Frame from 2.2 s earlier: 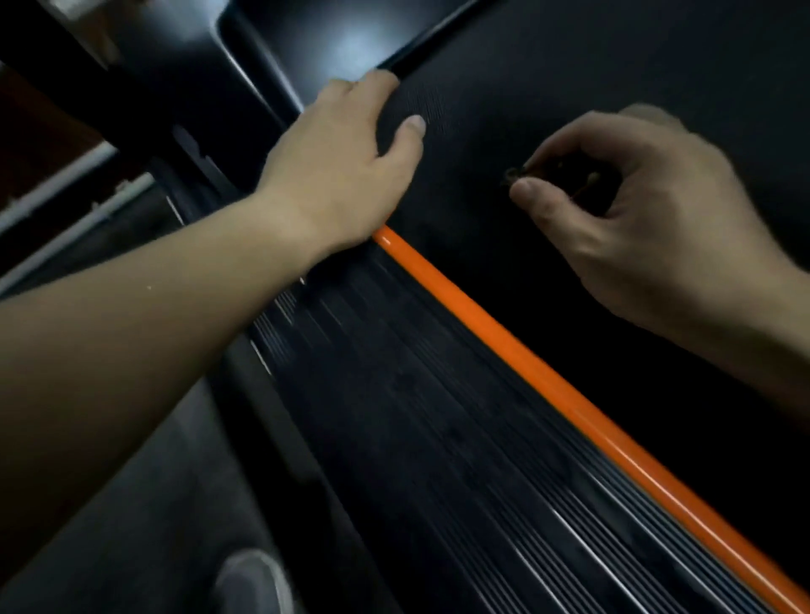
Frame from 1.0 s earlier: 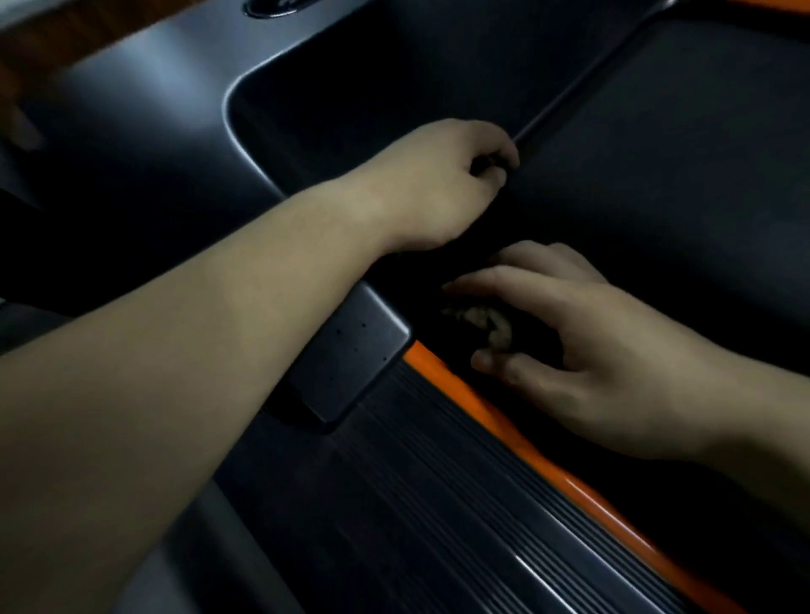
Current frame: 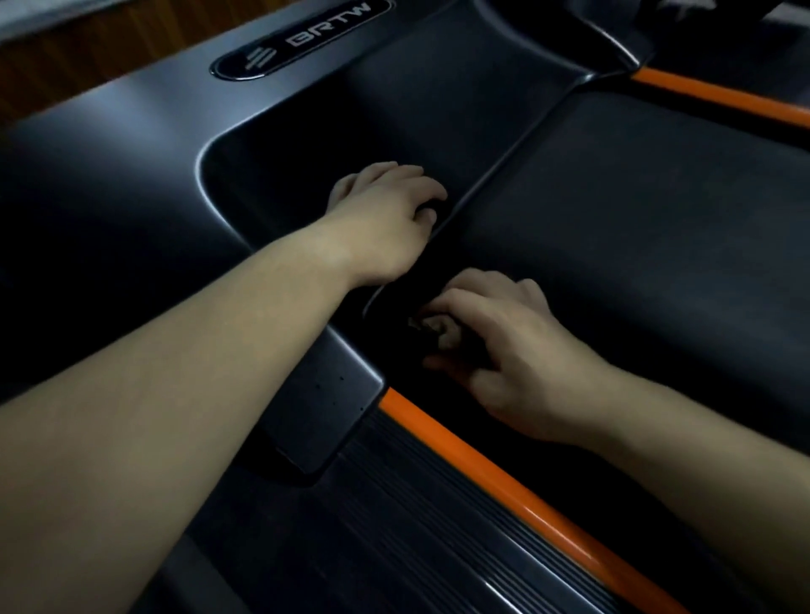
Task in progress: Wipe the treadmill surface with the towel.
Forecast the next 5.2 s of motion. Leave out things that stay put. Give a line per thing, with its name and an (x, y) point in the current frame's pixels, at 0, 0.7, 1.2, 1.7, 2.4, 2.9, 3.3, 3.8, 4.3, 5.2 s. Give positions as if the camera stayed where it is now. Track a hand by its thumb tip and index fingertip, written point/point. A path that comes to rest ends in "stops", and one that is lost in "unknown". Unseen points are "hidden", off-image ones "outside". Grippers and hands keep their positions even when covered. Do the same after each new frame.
small dark crumpled towel: (445, 334) (515, 228) (564, 202) (558, 176) (595, 130) (570, 156) (582, 145) (615, 91) (648, 96) (634, 167)
left hand: (429, 205)/(447, 186) (446, 230)/(462, 190) (476, 206)/(490, 162) (485, 177)/(496, 143) (484, 172)/(501, 136) (489, 176)/(503, 131) (516, 180)/(506, 131) (524, 185)/(508, 130) (527, 186)/(509, 131) (562, 215)/(540, 162)
right hand: (424, 364)/(412, 324) (495, 227)/(501, 210) (548, 212)/(540, 184) (557, 192)/(536, 159) (575, 145)/(610, 74) (554, 171)/(551, 146) (576, 147)/(565, 140) (597, 103)/(589, 87) (625, 102)/(622, 91) (619, 184)/(617, 160)

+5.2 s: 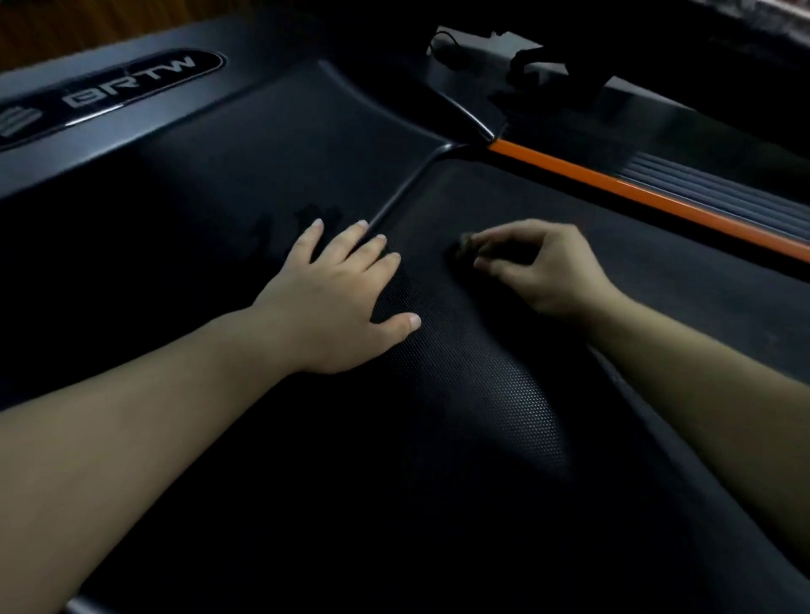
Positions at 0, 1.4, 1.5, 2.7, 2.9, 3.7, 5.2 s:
small dark crumpled towel: (491, 252) (459, 407) (456, 406) (555, 515) outside (583, 396) (614, 202)
left hand: (417, 315)/(398, 245) (360, 352)/(378, 290) (357, 355)/(376, 292) (358, 420)/(370, 345) (410, 426)/(416, 348) (474, 351)/(458, 295) (539, 307)/(514, 255)
right hand: (479, 268)/(473, 244) (418, 417)/(421, 395) (412, 406)/(419, 388) (501, 521)/(509, 490) outside (549, 408)/(557, 391) (588, 197)/(594, 195)

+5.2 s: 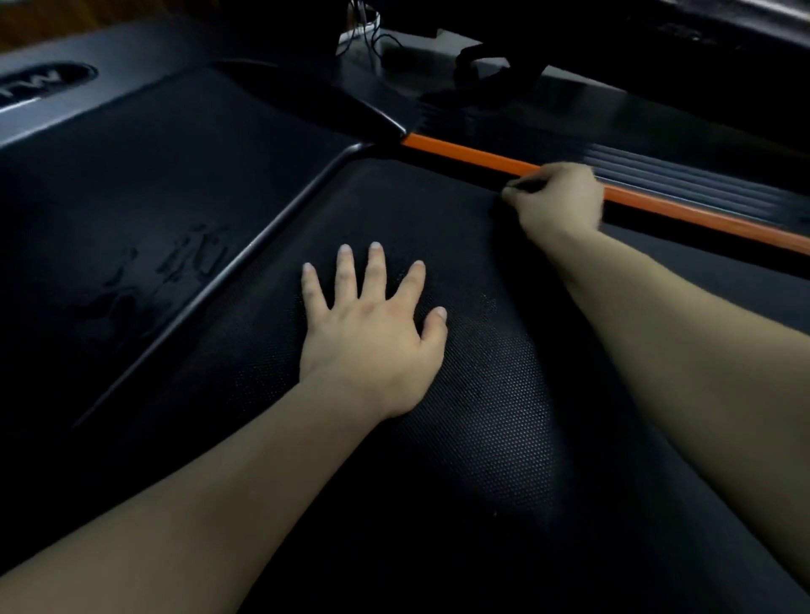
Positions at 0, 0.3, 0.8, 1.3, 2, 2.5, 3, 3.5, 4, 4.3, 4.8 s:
small dark crumpled towel: (526, 189) (549, 197) (541, 241) (540, 292) (556, 317) (544, 496) outside outside outside outside outside
left hand: (441, 305)/(418, 253) (440, 306)/(417, 253) (440, 307)/(417, 256) (437, 308)/(415, 257) (437, 324)/(418, 273) (410, 460)/(395, 371) (408, 457)/(394, 371) (406, 458)/(392, 373) (406, 459)/(392, 371) (408, 457)/(394, 371) (460, 445)/(427, 370)
right hand: (500, 186)/(507, 184) (526, 195)/(529, 189) (520, 249)/(524, 236) (514, 302)/(523, 293) (519, 321)/(535, 321) (497, 508)/(502, 480) outside outside outside outside/(592, 585) outside/(631, 584)

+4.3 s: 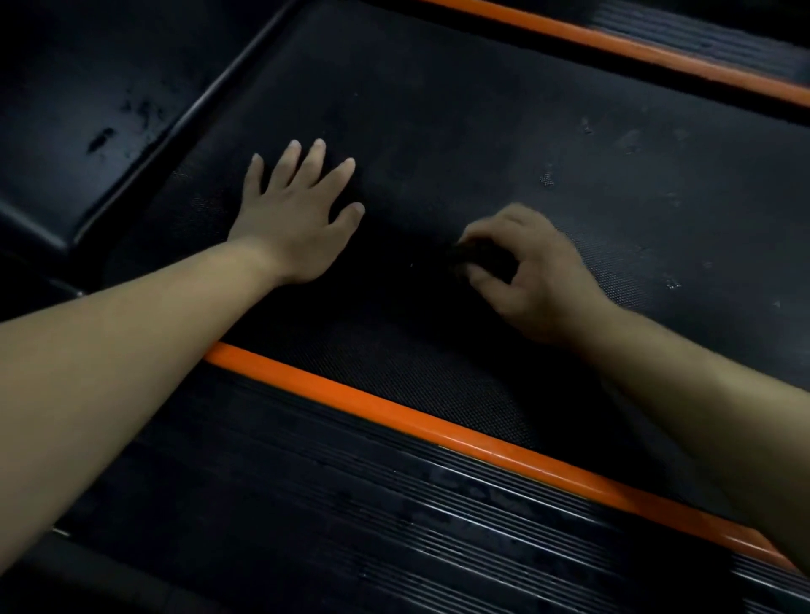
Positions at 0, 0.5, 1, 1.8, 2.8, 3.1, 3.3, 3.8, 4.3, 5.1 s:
small dark crumpled towel: (483, 258) (506, 261) (527, 213) (547, 140) (572, 63) (557, 83) (598, 64) (592, 99) (568, 152) (590, 196)
left hand: (355, 202)/(346, 156) (391, 196)/(371, 157) (443, 181)/(423, 140) (460, 161)/(450, 119) (473, 156)/(461, 110) (474, 153)/(460, 108) (474, 156)/(461, 110) (476, 155)/(460, 110) (473, 159)/(458, 114) (472, 161)/(455, 122)
right hand: (463, 270)/(458, 247) (491, 270)/(483, 250) (508, 211)/(522, 182) (530, 148)/(535, 132) (563, 69)/(566, 57) (547, 84)/(547, 73) (586, 64)/(592, 62) (573, 106)/(576, 95) (557, 156)/(558, 144) (578, 194)/(583, 182)

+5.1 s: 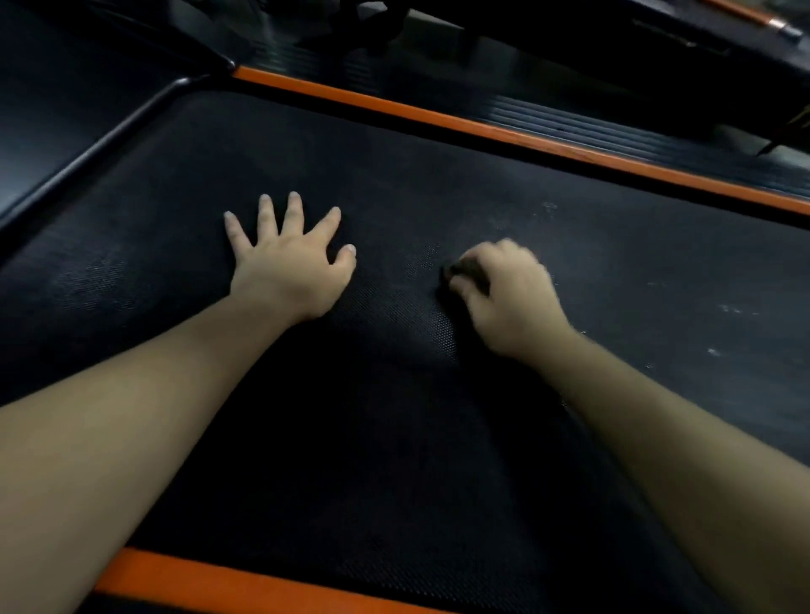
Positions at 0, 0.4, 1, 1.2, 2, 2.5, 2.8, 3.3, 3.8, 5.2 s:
small dark crumpled towel: (466, 273) (451, 312) (453, 458) (482, 442) (569, 450) (558, 418) (556, 286) (516, 289) (512, 243) (552, 177)
left hand: (347, 245)/(331, 206) (359, 320)/(351, 267) (358, 321)/(346, 268) (366, 343)/(351, 286) (399, 367)/(378, 311) (454, 340)/(440, 288) (457, 340)/(440, 286) (456, 303)/(438, 254) (468, 271)/(449, 229) (474, 263)/(457, 215)
right hand: (454, 274)/(459, 260) (442, 312)/(445, 299) (440, 483)/(428, 450) (465, 456)/(456, 429) (554, 461)/(542, 430) (540, 432)/(532, 402) (540, 289)/(549, 275) (502, 290)/(504, 276) (498, 248)/(501, 234) (532, 180)/(543, 177)

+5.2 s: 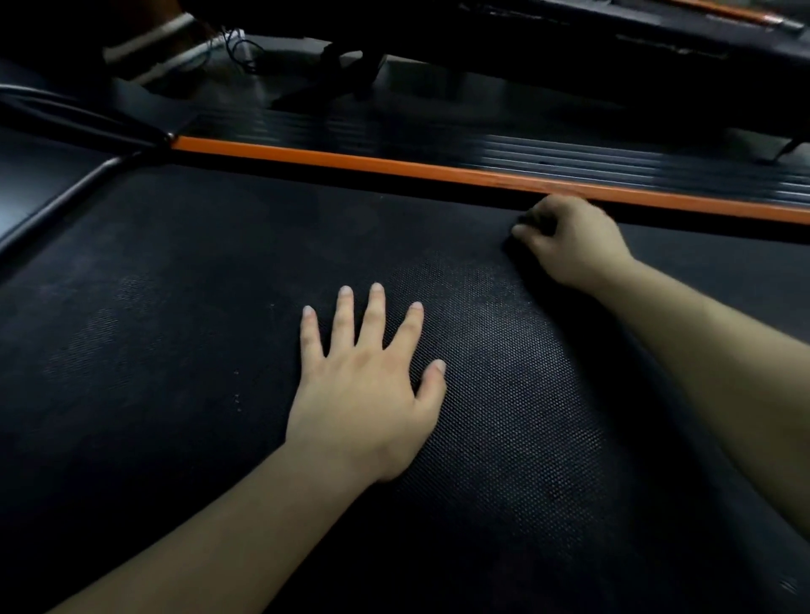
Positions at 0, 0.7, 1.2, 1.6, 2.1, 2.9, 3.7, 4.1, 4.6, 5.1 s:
small dark crumpled towel: (537, 223) (583, 239) (573, 311) (582, 364) outside outside outside (704, 530) (649, 378) (639, 263)
left hand: (439, 356)/(417, 289) (442, 365)/(419, 300) (491, 444)/(458, 357) (488, 444)/(456, 357) (484, 441)/(454, 359) (506, 550)/(470, 444) (558, 497)/(531, 412) (564, 407)/(539, 337) (566, 396)/(539, 329) (581, 359)/(547, 299)
right hand: (513, 229)/(527, 223) (564, 233)/(579, 230) (552, 308)/(558, 299) (563, 365)/(566, 353) outside outside outside (690, 549)/(678, 505) (631, 393)/(628, 371) (619, 265)/(631, 255)

